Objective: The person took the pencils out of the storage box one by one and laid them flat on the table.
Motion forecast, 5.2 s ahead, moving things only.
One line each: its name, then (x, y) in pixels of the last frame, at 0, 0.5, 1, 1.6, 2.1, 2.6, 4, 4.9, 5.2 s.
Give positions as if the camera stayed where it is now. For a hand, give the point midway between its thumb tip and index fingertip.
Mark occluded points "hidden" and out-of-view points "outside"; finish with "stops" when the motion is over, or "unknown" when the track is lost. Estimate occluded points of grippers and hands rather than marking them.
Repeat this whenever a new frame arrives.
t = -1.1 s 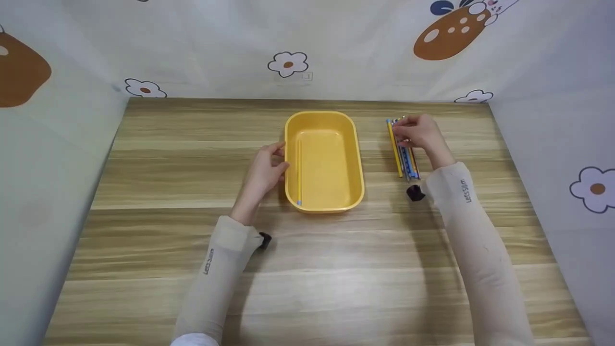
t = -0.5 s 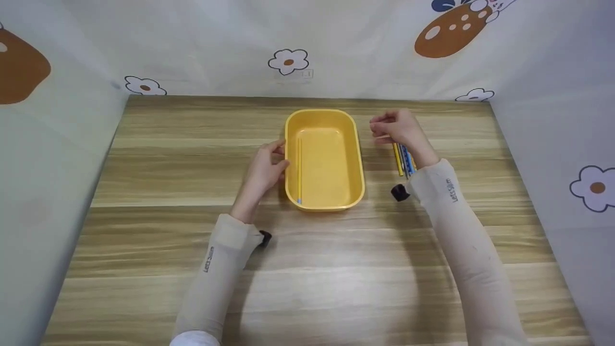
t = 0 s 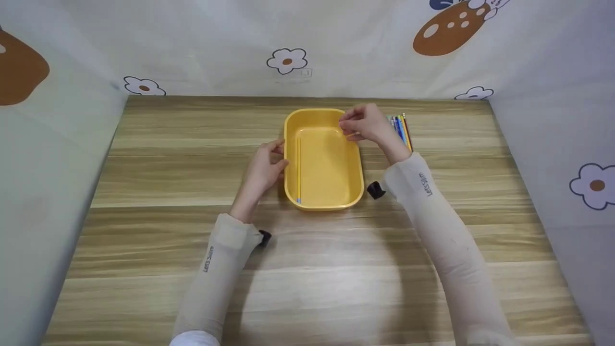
yellow pencil with blue end: (299, 169) (299, 169) (299, 169) (299, 170) (304, 167) (306, 165) (341, 132) (389, 131) (404, 133)
right hand: (336, 126) (313, 136) (299, 153) (298, 163) (300, 161) (300, 159) (336, 125) (385, 123) (400, 127)

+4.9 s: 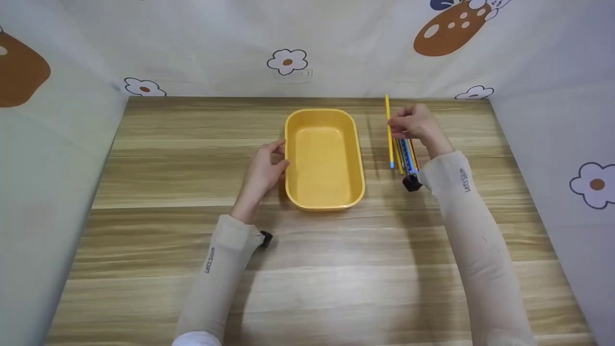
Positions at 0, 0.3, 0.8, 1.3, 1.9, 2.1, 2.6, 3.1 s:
yellow pencil with blue end: (389, 132) (405, 133) (420, 137) (423, 142) (417, 144) stops
right hand: (385, 123) (400, 127) (415, 131) (418, 138) (413, 140) stops

